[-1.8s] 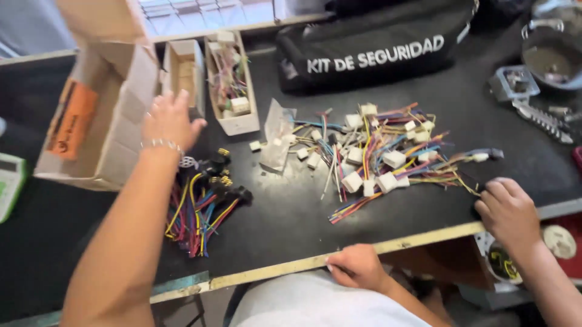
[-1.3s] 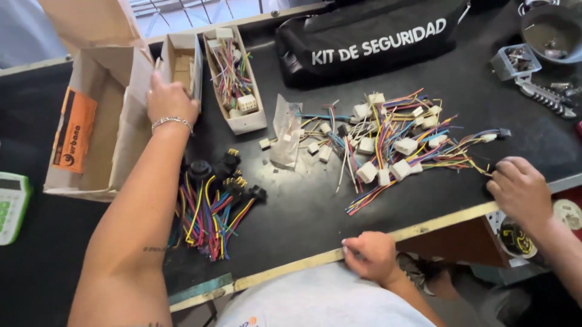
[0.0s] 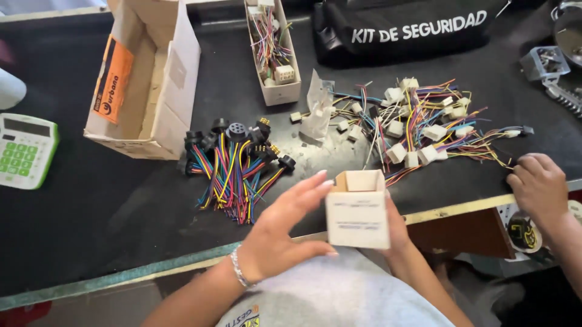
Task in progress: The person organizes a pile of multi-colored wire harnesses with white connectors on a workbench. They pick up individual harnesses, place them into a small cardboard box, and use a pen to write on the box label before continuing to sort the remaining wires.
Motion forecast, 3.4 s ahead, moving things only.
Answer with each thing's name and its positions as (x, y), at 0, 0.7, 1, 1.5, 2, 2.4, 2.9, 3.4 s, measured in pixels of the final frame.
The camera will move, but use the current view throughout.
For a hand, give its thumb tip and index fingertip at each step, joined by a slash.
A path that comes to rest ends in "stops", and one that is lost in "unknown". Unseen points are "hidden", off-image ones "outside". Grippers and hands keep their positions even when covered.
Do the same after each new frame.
small shallow cardboard box with tab: (358, 209) (341, 209) (333, 207) (332, 204) (331, 204) (331, 204) (337, 206) (338, 206)
multicolored wire harness with large white connector: (398, 153) (398, 153) (398, 153) (398, 153) (398, 153) (398, 153) (398, 153) (416, 144)
left hand: (335, 253)/(330, 185) (300, 232)/(291, 179) (297, 230)/(292, 178) (296, 228)/(289, 178) (297, 228)/(288, 178) (296, 228)/(289, 177) (308, 229)/(293, 186) (308, 231)/(293, 188)
right hand: (394, 194)/(370, 181) (376, 237)/(388, 192) (365, 232)/(375, 186) (362, 229)/(372, 185) (359, 229)/(372, 185) (367, 228)/(375, 186) (399, 170)/(402, 141) (419, 152)/(421, 130)

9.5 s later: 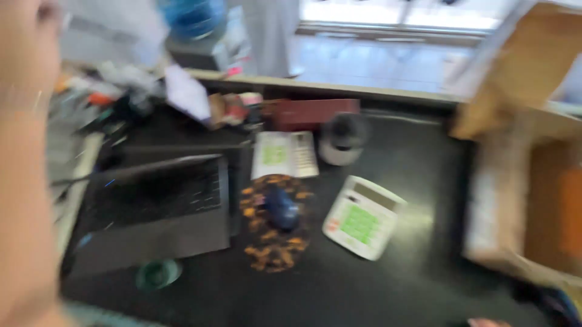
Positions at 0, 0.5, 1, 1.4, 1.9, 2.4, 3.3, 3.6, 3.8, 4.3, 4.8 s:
left hand: (81, 28)/(79, 34) outside outside outside outside outside outside outside outside outside outside

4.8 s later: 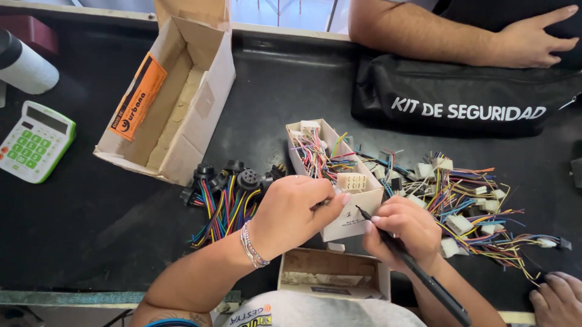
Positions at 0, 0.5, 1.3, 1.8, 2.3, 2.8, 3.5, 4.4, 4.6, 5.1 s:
small white box filled with wire harnesses: (335, 179) (335, 179) (335, 179) (335, 178) (335, 179) (335, 179) (334, 178) (320, 110) (310, 96) (309, 98)
black marker pen: (414, 266) (422, 259) (423, 258) (425, 258) (423, 263) (425, 259) (410, 277) (543, 313) (531, 317) (439, 294)
left hand: (345, 197)/(315, 209) (344, 196)/(314, 209) (342, 198)/(326, 203) (341, 196)/(326, 203) (340, 196)/(325, 202) (340, 195)/(323, 202) (338, 195)/(323, 201) (308, 137)/(291, 137) (299, 133)/(287, 132) (316, 245)/(324, 234)
right hand: (367, 223)/(379, 225) (374, 220)/(384, 222) (371, 216)/(379, 216) (375, 215)/(381, 216) (375, 215)/(383, 218) (380, 212)/(388, 215) (373, 216)/(378, 224) (518, 245)/(531, 258) (478, 240)/(505, 245) (426, 286)/(403, 265)

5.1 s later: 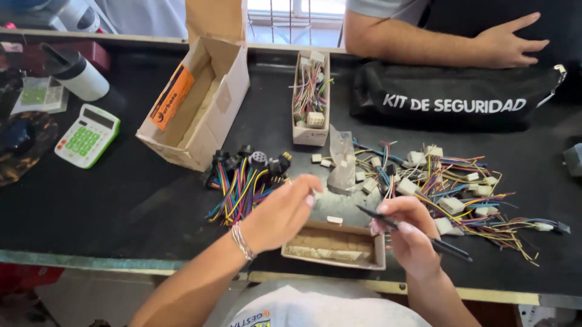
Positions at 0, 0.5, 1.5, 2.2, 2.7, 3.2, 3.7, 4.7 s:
black marker pen: (415, 233) (375, 260) (336, 282) (106, 164) (125, 169) stops
multicolored wire harness with large white connector: (443, 225) (443, 225) (443, 225) (443, 225) (443, 225) (443, 225) (418, 224) (471, 243)
left hand: (310, 196)/(317, 191) (325, 246)/(322, 228) (287, 273)/(290, 269) (106, 187)/(110, 190) (122, 178)/(107, 162) (248, 218)/(248, 206) (328, 249)/(332, 213) (302, 261)/(300, 209)
right hand: (402, 224)/(383, 212) (370, 257)/(367, 253) (305, 283)/(298, 279) (294, 286)/(290, 278) (268, 313)/(266, 295) (335, 295)/(330, 289) (408, 236)/(417, 213) (505, 277)/(496, 236)

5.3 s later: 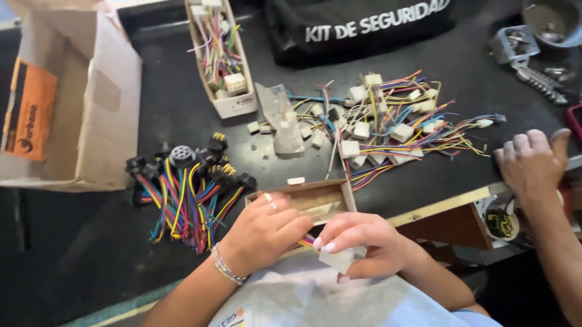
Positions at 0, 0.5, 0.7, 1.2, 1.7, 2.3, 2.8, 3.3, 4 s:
multicolored wire harness with large white connector: (323, 250) (320, 230) (312, 222) (280, 220) (277, 223) (262, 218) (274, 216) (285, 209) (303, 219)
multicolored wire harness with white connector: (353, 149) (353, 149) (353, 149) (348, 150) (388, 153) (376, 164) (376, 164) (376, 164) hidden
left hand: (306, 232)/(307, 224) (306, 224)/(288, 226) (294, 219)/(285, 223) (269, 221)/(277, 217) (265, 221)/(270, 222) (288, 217)/(296, 220) (286, 220)/(280, 194) (265, 224)/(256, 207) (299, 221)/(290, 185)
right hand: (341, 278)/(330, 249) (333, 240)/(326, 229) (337, 229)/(337, 206) (348, 160)/(347, 138) (383, 165)/(399, 144) (342, 202)/(336, 174) (325, 221)/(308, 210) (328, 208)/(316, 202) (337, 160)/(338, 152)

